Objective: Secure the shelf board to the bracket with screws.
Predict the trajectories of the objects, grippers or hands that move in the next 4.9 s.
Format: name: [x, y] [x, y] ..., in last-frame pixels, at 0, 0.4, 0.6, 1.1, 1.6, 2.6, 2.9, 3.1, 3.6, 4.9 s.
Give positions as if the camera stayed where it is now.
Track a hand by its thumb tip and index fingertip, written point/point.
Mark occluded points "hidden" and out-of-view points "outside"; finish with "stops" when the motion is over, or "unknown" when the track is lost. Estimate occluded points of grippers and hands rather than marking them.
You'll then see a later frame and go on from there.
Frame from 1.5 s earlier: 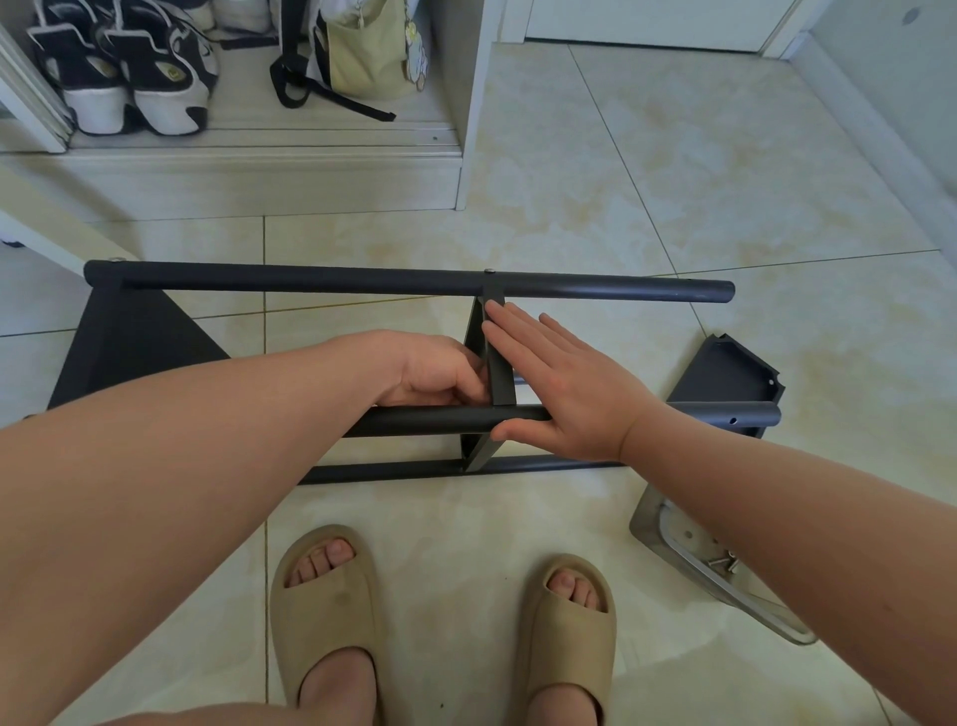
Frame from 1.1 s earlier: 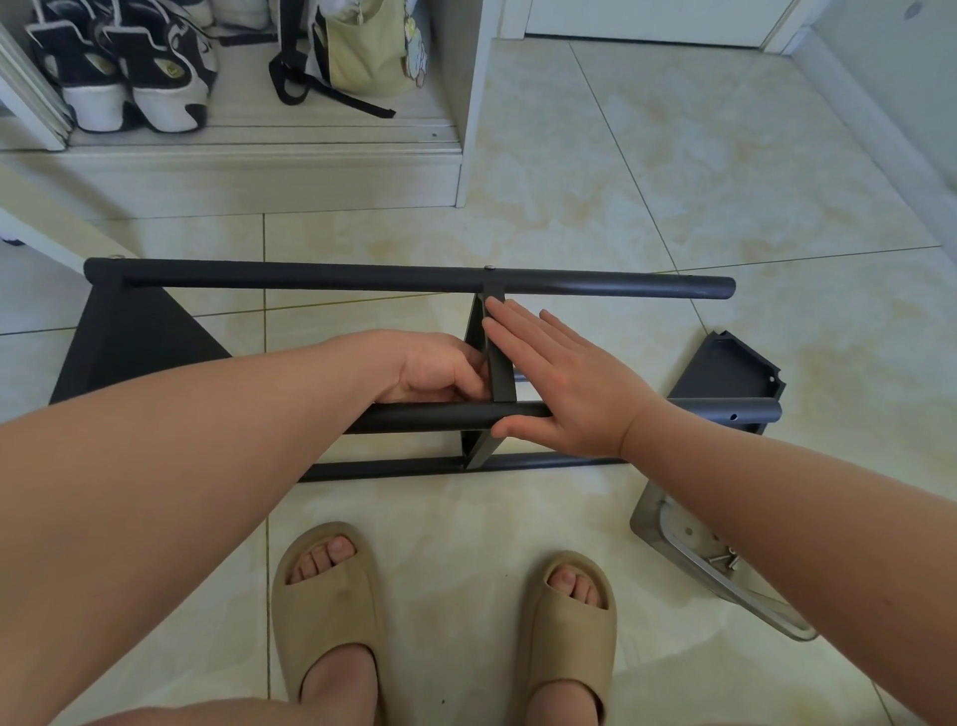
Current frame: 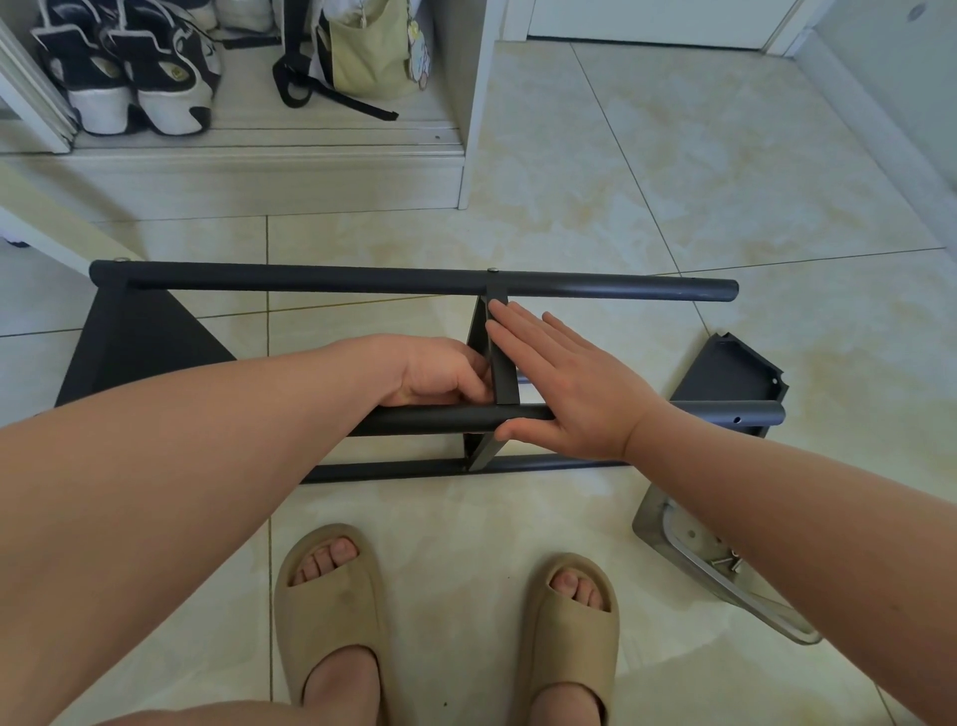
left hand: [480, 411]/[499, 410] [499, 403]/[500, 415] [493, 407]/[498, 413] [497, 400]/[504, 417] [495, 404]/[502, 410] [487, 410]/[502, 408] [498, 400]/[504, 415] [494, 406]/[502, 414] [499, 404]/[503, 415] [489, 406]/[502, 411]

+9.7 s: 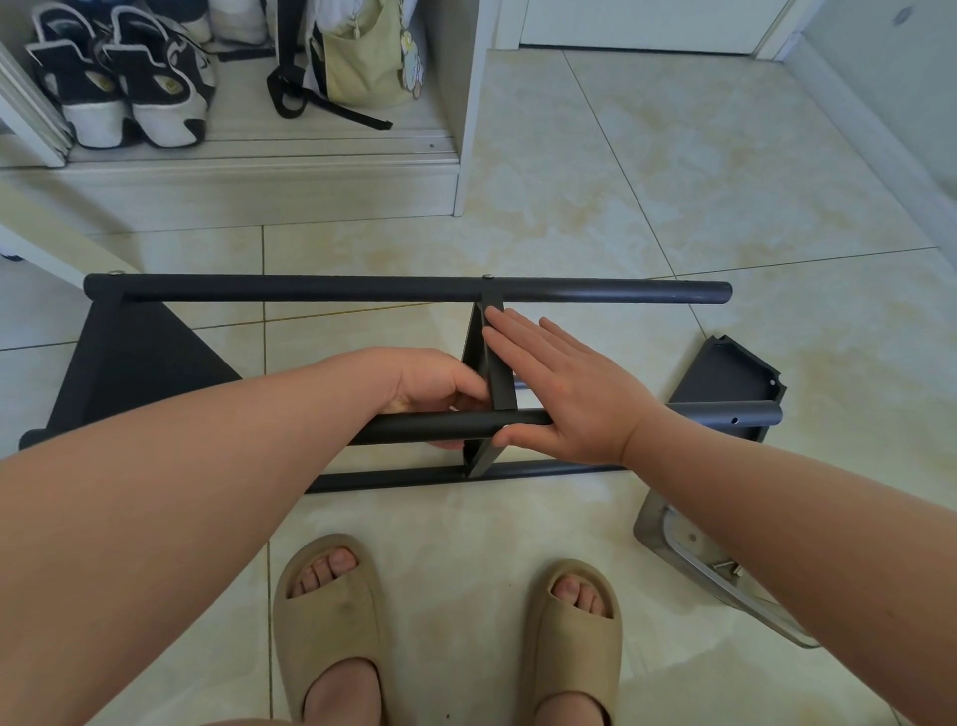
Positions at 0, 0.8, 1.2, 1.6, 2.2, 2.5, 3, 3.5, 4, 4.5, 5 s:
black metal shelf rack: [492, 374] [490, 376] [507, 376] [518, 377] [483, 396] [448, 406] [437, 387] [435, 372] stops
left hand: [494, 407]/[502, 419] [490, 413]/[502, 421] [503, 415]/[517, 423] [495, 404]/[519, 406] [416, 397]/[398, 400] [358, 311]/[361, 295] [354, 276]/[359, 271] [424, 357]/[406, 324] [587, 443]/[583, 423] [689, 525]/[661, 489] [693, 509]/[694, 514]
right hand: [490, 428]/[493, 324] [492, 429]/[494, 326] [517, 427]/[513, 327] [530, 429]/[521, 324] [548, 372]/[549, 351] [489, 301]/[483, 277] [453, 284]/[448, 254] [468, 360]/[463, 312] [661, 479]/[652, 428] [748, 562]/[735, 546] [734, 536]/[722, 514]

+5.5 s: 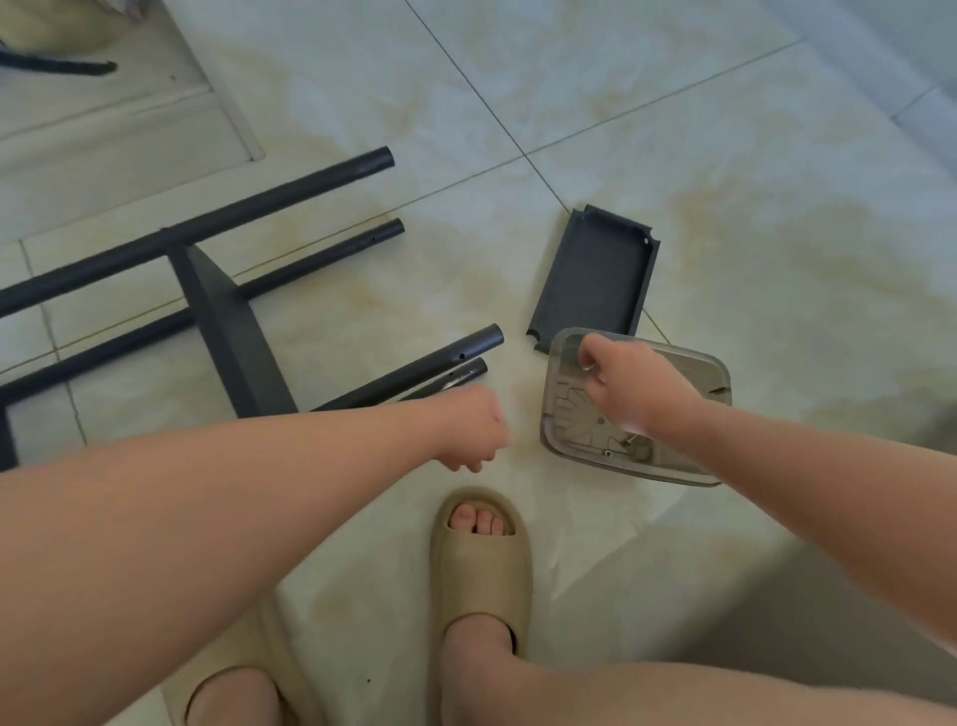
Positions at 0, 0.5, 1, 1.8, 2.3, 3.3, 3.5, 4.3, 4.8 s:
black metal shelf rack: [236, 344] [236, 344] [240, 352] [240, 355] [242, 355] [245, 355] [246, 354] [239, 318] [231, 314]
silver screw: hidden [295, 391] [252, 462] [259, 462] [260, 461] [258, 462] [256, 453] [249, 416] [249, 416]
left hand: [508, 433]/[502, 444] [230, 404]/[230, 404] [233, 406]/[249, 421] [258, 414]/[246, 449] [259, 416]/[252, 450] [260, 416]/[250, 449] [261, 416]/[253, 450] [248, 375]/[226, 410] [368, 330]/[365, 319]
right hand: [596, 372]/[590, 370] [304, 394]/[292, 399] [259, 463]/[255, 463] [266, 471]/[278, 468] [268, 468]/[278, 465] [274, 463]/[266, 467] [266, 460]/[264, 466] [240, 429]/[286, 396] [482, 398]/[491, 344]

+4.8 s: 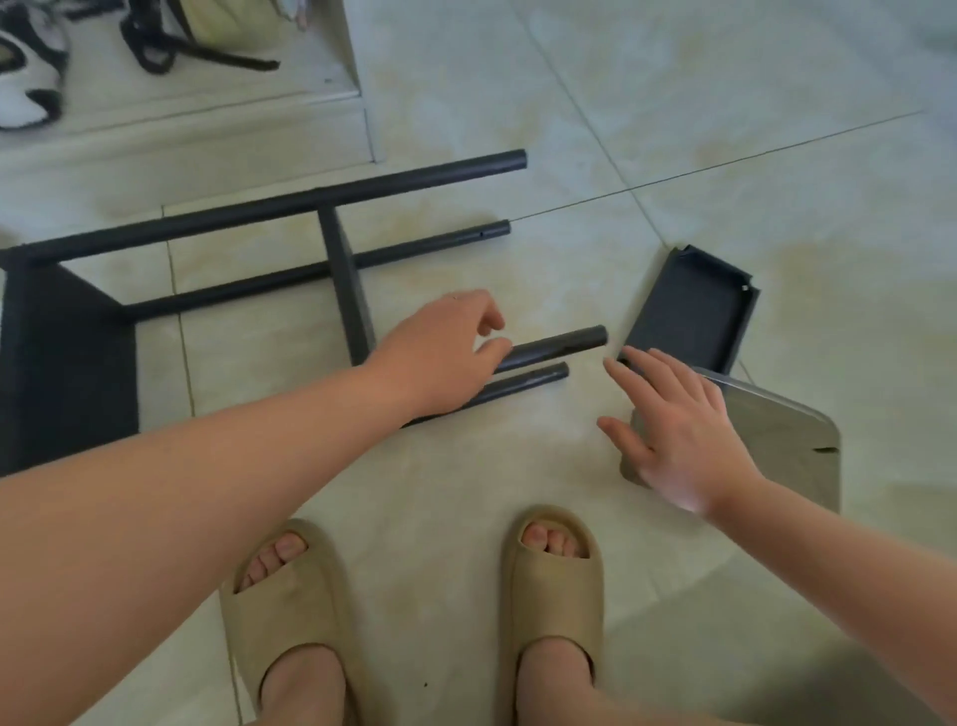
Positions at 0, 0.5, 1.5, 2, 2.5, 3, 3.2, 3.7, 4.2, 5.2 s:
black metal shelf rack: [348, 299] [348, 299] [348, 299] [348, 299] [359, 316] [369, 310] [381, 313] [376, 308] stops
silver screw: [368, 400] [368, 400] [368, 400] [366, 401] [365, 401] [377, 404] stops
left hand: [510, 335]/[501, 324] [666, 446]/[640, 424] [645, 386]/[636, 402] [496, 275]/[513, 298] [286, 330]/[311, 308] [364, 373]/[365, 376] [372, 386]/[387, 387] [370, 396]/[381, 392] [378, 393]/[394, 398] [382, 391]/[388, 397]
right hand: [604, 418]/[608, 366] [735, 463]/[723, 448] [706, 438]/[706, 432] [502, 304]/[492, 298] [358, 399]/[376, 370] [367, 407]/[405, 393] [376, 415]/[395, 385] [367, 406]/[360, 316] stops

